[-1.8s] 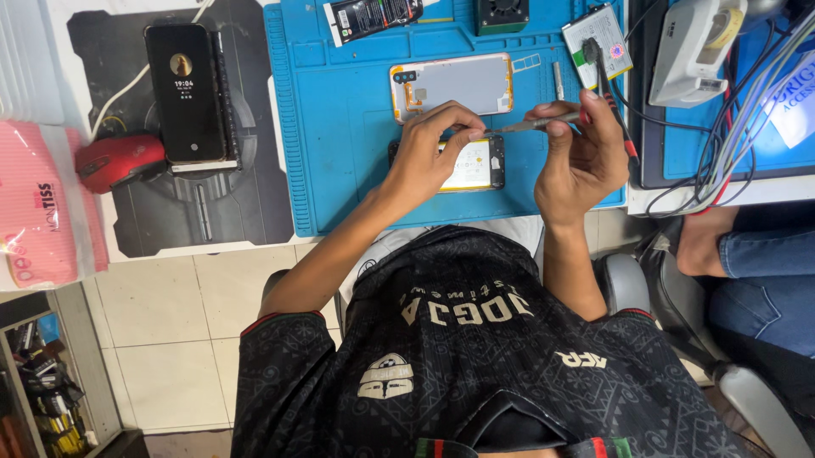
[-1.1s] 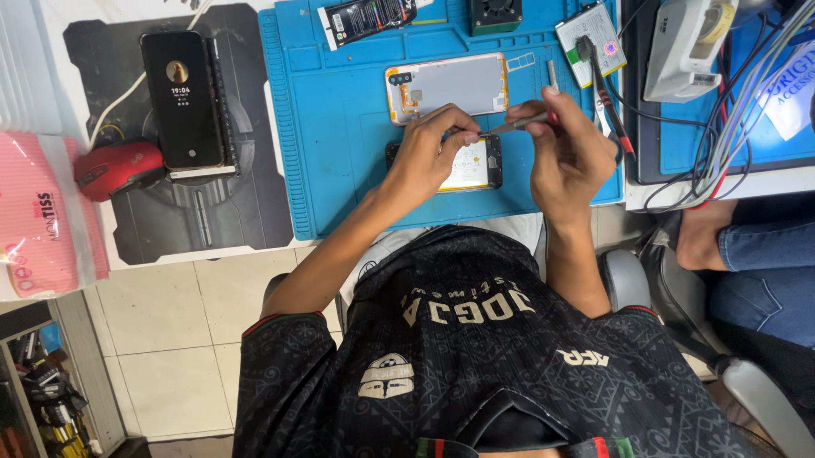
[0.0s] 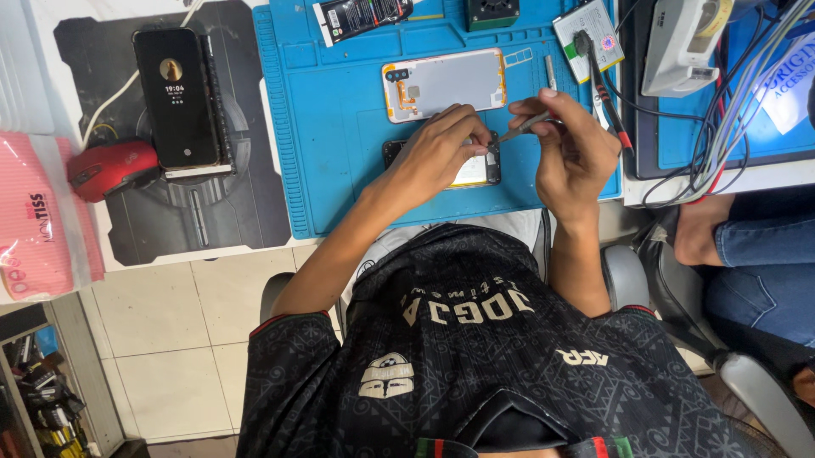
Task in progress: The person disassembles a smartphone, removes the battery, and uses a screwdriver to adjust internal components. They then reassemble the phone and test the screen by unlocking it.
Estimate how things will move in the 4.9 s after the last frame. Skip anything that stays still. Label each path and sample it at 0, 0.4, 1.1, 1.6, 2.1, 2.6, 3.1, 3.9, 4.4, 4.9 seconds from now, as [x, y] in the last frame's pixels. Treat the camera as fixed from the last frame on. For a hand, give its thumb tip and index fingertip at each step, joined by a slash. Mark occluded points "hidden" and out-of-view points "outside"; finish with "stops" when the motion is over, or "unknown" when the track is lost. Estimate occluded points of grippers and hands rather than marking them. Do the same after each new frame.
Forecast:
silver precision screwdriver with red cap: [526, 123] [502, 135] [502, 132] [498, 136] [508, 133] [507, 133] [505, 138] [503, 131] [503, 133] [564, 132]
left hand: [483, 152]/[478, 143] [470, 156]/[480, 150] [454, 137]/[456, 116] [422, 108]/[421, 86] [438, 65]/[438, 63] [424, 68]/[430, 61] [436, 62]/[435, 53] [462, 88]/[463, 76] [476, 131]/[476, 125] [493, 139]/[500, 133]
right hand: [538, 115]/[541, 87] [511, 138]/[494, 118] [516, 122]/[506, 92] [496, 133]/[500, 103] [517, 124]/[513, 102] [503, 132]/[506, 105] [494, 135]/[499, 108] [505, 130]/[507, 105] [517, 122]/[516, 99] [587, 134]/[624, 103]

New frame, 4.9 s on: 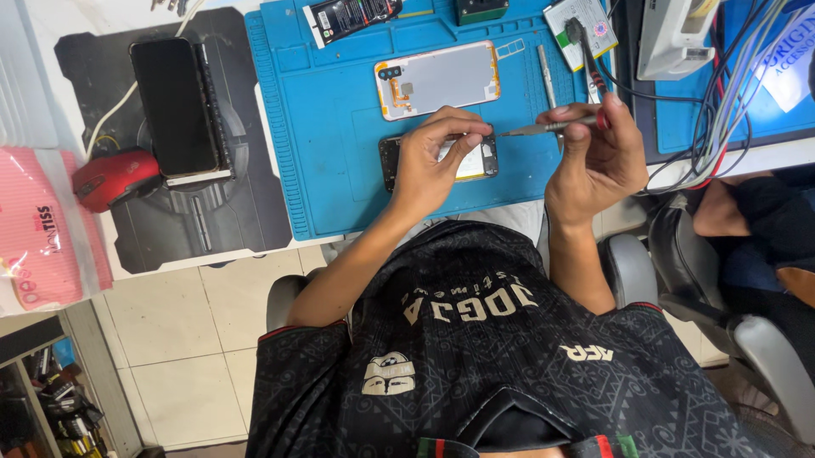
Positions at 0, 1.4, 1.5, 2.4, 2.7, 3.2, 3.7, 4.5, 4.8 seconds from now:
silver precision screwdriver with red cap: [550, 126] [534, 125] [533, 125] [514, 150] stops
left hand: [480, 136]/[487, 130] [482, 140]/[487, 132] [481, 140]/[486, 125] [419, 197]/[410, 131] [421, 197]/[411, 133] [421, 195]/[411, 135] [421, 195]/[411, 137] [420, 197]/[410, 138] [422, 159]/[411, 107]
right hand: [573, 127]/[608, 94] [533, 122]/[573, 87] [532, 121]/[569, 86] [511, 149]/[517, 118] [504, 153]/[511, 124] stops

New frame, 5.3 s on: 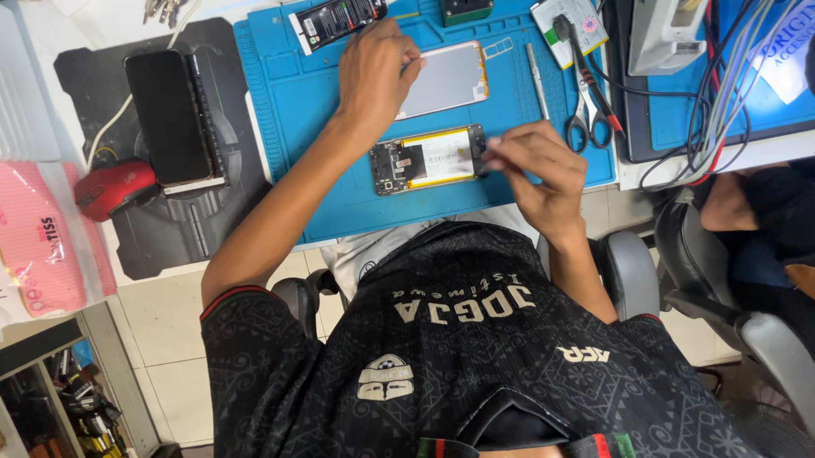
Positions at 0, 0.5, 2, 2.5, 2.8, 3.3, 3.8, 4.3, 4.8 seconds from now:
silver precision screwdriver with red cap: [493, 158] [489, 155] [496, 159] [524, 155] [523, 155] [541, 147] [559, 145] [560, 144] [545, 136]
left hand: [422, 64]/[412, 61] [425, 58]/[419, 59] [410, 53]/[414, 51] [413, 62]/[412, 61] [413, 60]/[414, 59] [469, 132]/[471, 128] [491, 148]/[489, 144] [493, 151]/[489, 145] [492, 142]/[485, 141]
right hand: [490, 157]/[492, 135] [486, 160]/[485, 136] [501, 161]/[497, 138] [525, 145]/[538, 128] [524, 143]/[537, 126] [553, 138]/[581, 118] [579, 145]/[625, 117] [578, 145]/[620, 123] [540, 131]/[586, 107]

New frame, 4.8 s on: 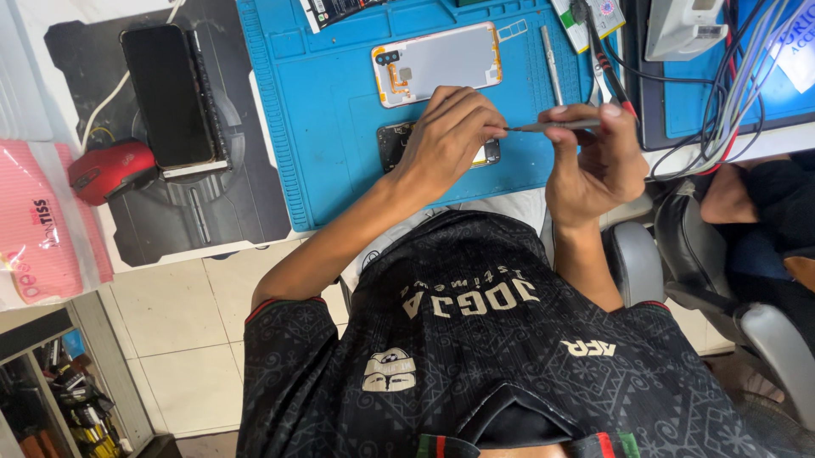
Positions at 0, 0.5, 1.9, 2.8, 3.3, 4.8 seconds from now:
silver precision screwdriver with red cap: [560, 126] [530, 134] [520, 137] stops
left hand: [502, 132]/[496, 130] [486, 131]/[489, 115] [424, 192]/[416, 110] [424, 190]/[420, 117] stops
right hand: [554, 121]/[606, 95] [522, 134]/[538, 103] [518, 124]/[521, 105] [522, 132]/[533, 114] [529, 136]/[533, 115] [523, 130]/[528, 111]

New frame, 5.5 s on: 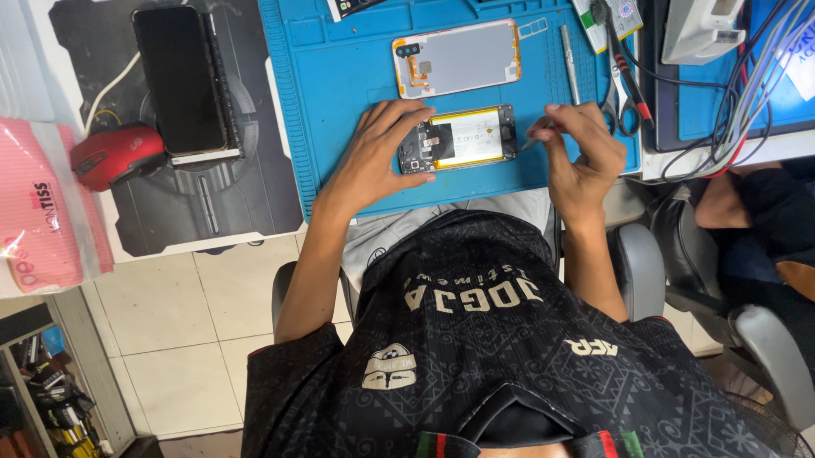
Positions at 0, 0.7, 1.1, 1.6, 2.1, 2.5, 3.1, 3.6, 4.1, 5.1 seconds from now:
silver precision screwdriver with red cap: [536, 137] [538, 64] [530, 49] [539, 52] [511, 33] [510, 27] [510, 33] [509, 38] [517, 33] [504, 28]
left hand: [428, 188]/[432, 113] [391, 113]/[387, 70] [424, 80]/[423, 74] [425, 64]/[420, 64] [455, 67]/[452, 33] [448, 65]/[442, 34] [450, 67]/[443, 42] [451, 67]/[441, 43] [453, 63]/[437, 36] [452, 65]/[429, 25]
right hand: [538, 124]/[547, 105] [507, 71]/[512, 27] [504, 61]/[516, 22] [514, 51]/[520, 24] [548, 5]/outside [555, 1]/outside [551, 12]/outside [541, 14]/outside [513, 25]/outside [497, 29]/outside

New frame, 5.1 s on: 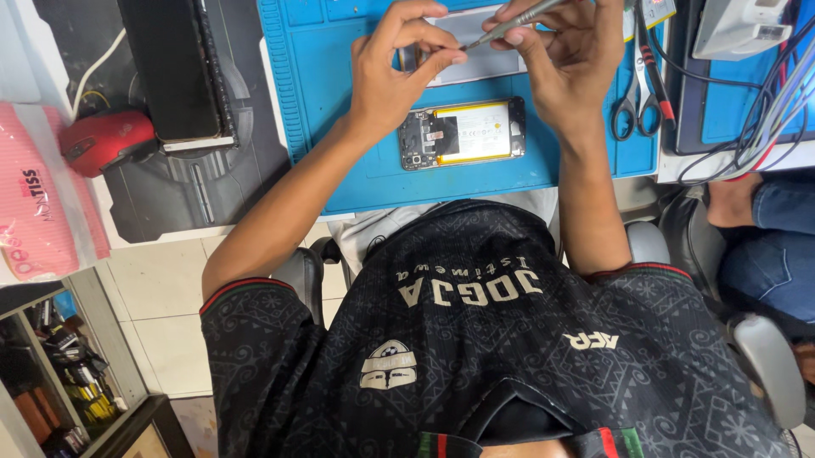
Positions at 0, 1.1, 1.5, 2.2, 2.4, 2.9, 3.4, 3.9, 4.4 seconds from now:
silver precision screwdriver with red cap: [520, 20] [575, 94] [558, 101] [545, 111] stops
left hand: [462, 56]/[439, 11] [409, 183]/[405, 106] [410, 183]/[404, 106] [413, 180]/[404, 112] stops
right hand: [511, 20]/outside [562, 102]/[607, 48] [547, 108]/[574, 49] [538, 110]/[550, 73] [552, 102]/[557, 73] [556, 95]/[565, 67] [534, 105]/[553, 74] [546, 96]/[559, 63] [543, 104]/[560, 73]

